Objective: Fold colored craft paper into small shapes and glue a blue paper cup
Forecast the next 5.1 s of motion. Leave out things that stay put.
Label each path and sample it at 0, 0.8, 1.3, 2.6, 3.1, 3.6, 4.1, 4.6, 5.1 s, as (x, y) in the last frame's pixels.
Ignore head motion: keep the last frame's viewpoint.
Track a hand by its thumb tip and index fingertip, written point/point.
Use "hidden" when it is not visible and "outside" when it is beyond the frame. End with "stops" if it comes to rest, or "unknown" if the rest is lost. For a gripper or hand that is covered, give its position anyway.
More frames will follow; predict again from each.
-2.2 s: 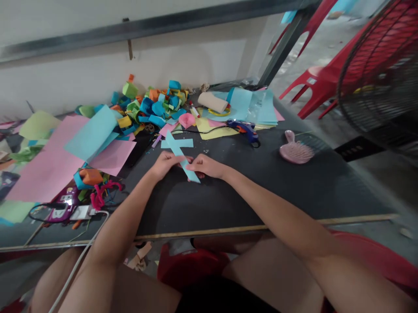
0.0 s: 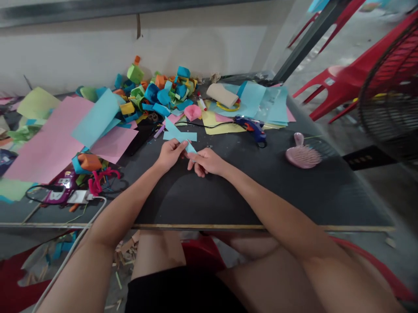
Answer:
folded light blue origami paper: (182, 141) (174, 135) (182, 135) (196, 147) (190, 147) (190, 141) (192, 137) (188, 135) (198, 137)
left hand: (190, 140)/(188, 146) (181, 133)/(182, 139) (187, 141)/(182, 151) (194, 154)/(193, 153) (193, 154)/(190, 158) (190, 152)/(186, 155) (190, 146)/(187, 143) (184, 149)/(184, 147) (187, 152)/(190, 144)
right hand: (186, 154)/(190, 171) (190, 150)/(191, 164) (185, 152)/(192, 162) (197, 145)/(194, 144) (192, 151)/(191, 150) (197, 142)/(193, 144) (198, 141)/(196, 137) (193, 148)/(195, 149) (195, 147)/(202, 153)

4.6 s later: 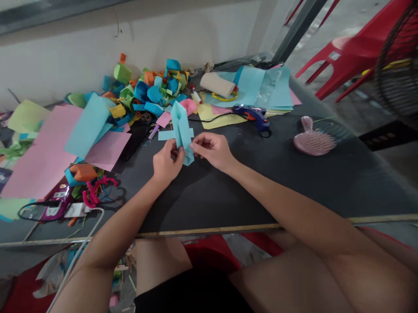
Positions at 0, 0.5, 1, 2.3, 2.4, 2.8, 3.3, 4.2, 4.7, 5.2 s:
folded light blue origami paper: (182, 133) (193, 133) (200, 130) (197, 149) (194, 147) (187, 136) (200, 128) (188, 143) (191, 146) (194, 151)
left hand: (180, 148)/(180, 147) (184, 152)/(186, 142) (184, 151)/(190, 138) (183, 151)/(192, 149) (181, 149)/(190, 148) (170, 143)/(177, 138) (191, 156)/(195, 144) (187, 146)/(182, 134) (186, 149)/(187, 147) (188, 153)/(190, 152)
right hand: (188, 147)/(192, 148) (191, 146)/(199, 151) (193, 145)/(191, 149) (202, 150)/(202, 144) (204, 149)/(205, 142) (217, 136)/(221, 128) (194, 135)/(193, 144) (196, 138)/(190, 143) (197, 146)/(195, 143) (200, 153)/(197, 148)

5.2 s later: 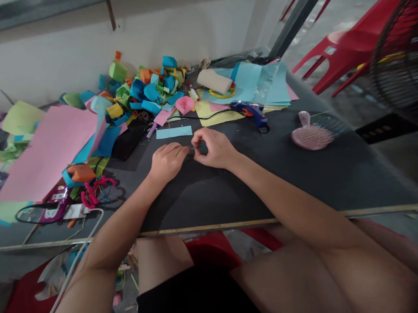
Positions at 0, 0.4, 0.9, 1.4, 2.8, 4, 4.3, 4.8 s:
folded light blue origami paper: (192, 149) (193, 150) (193, 146) (189, 142) (191, 162) (185, 151) stops
left hand: (186, 151)/(188, 150) (187, 152)/(188, 151) (185, 149)/(186, 149) (180, 146)/(180, 147) (179, 153)/(185, 150) (179, 154)/(178, 154) (174, 154)/(176, 154) (174, 157)/(178, 152)
right hand: (198, 151)/(196, 146) (199, 149)/(198, 146) (207, 143)/(205, 135) (216, 131)/(215, 123) (191, 172)/(192, 161) (194, 154)/(194, 154) (196, 151)/(195, 153) (197, 149)/(193, 155)

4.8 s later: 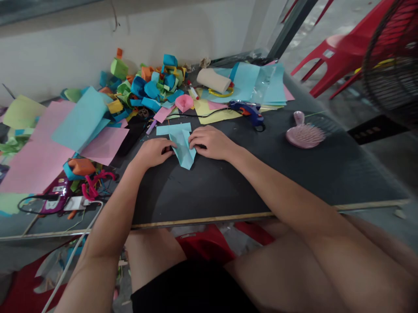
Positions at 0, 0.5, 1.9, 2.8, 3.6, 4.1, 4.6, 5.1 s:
folded light blue origami paper: (183, 147) (184, 151) (184, 137) (187, 138) (192, 145) (192, 146) (189, 141) (186, 137)
left hand: (173, 153)/(176, 149) (171, 155)/(177, 151) (181, 149)/(183, 154) (186, 155)/(185, 164) (182, 167)/(185, 157) (184, 167)/(185, 156) (185, 161)/(184, 151) (185, 161)/(188, 153)
right hand: (195, 145)/(191, 151) (196, 147)/(184, 143) (188, 145)/(187, 155) (194, 154)/(190, 162) (199, 163)/(193, 158) (197, 165)/(192, 155) (191, 163)/(191, 151) (191, 163)/(190, 151)

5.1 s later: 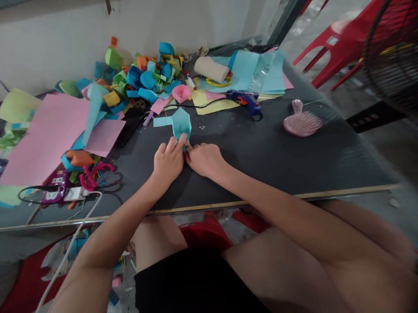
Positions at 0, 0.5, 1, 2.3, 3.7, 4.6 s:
folded light blue origami paper: (182, 128) (176, 134) (179, 137) (182, 137) (180, 127) (181, 136)
left hand: (181, 151)/(185, 144) (180, 152)/(181, 142) (181, 150)/(183, 141) (181, 153)/(182, 146) (174, 139)/(176, 127) (181, 153)/(181, 133)
right hand: (187, 153)/(186, 143) (186, 154)/(184, 139) (188, 150)/(186, 143) (191, 151)/(191, 150) (186, 136)/(189, 138) (183, 145)/(189, 144)

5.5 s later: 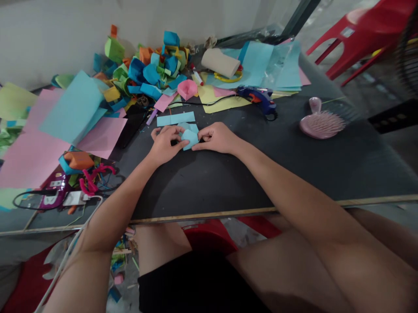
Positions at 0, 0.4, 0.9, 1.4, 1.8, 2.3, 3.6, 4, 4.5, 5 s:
left hand: (186, 142)/(184, 135) (184, 140)/(188, 130) (187, 146)/(186, 141) (187, 145)/(182, 147) (188, 149)/(183, 148) (188, 150)/(185, 148) (187, 147)/(185, 146) (186, 146)/(185, 147) (186, 146)/(183, 149) (186, 151)/(183, 152)
right hand: (189, 149)/(202, 146) (188, 145)/(189, 119) (190, 142)/(190, 142) (189, 141)/(194, 144) (187, 146)/(189, 146) (187, 145)/(189, 148) (190, 147)/(189, 145) (189, 146)/(190, 148) (189, 146)/(193, 149) (195, 134)/(194, 133)

